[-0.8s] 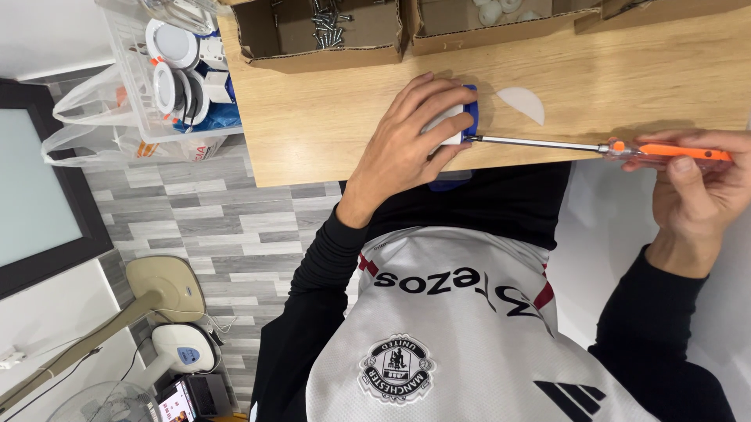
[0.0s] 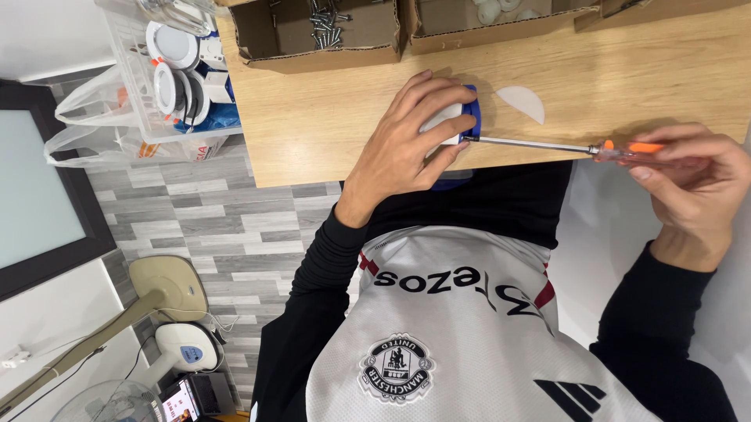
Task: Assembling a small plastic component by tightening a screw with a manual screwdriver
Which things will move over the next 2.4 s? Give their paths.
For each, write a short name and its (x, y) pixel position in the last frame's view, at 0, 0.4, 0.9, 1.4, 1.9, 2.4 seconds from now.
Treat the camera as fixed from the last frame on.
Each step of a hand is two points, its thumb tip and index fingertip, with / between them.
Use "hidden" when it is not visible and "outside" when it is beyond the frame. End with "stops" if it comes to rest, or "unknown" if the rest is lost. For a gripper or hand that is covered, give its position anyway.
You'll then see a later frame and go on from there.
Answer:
right hand: (632, 172)/(662, 156) (654, 149)/(645, 142) (637, 160)/(645, 138) (627, 165)/(659, 146) (634, 163)/(658, 142) (642, 155)/(653, 138)

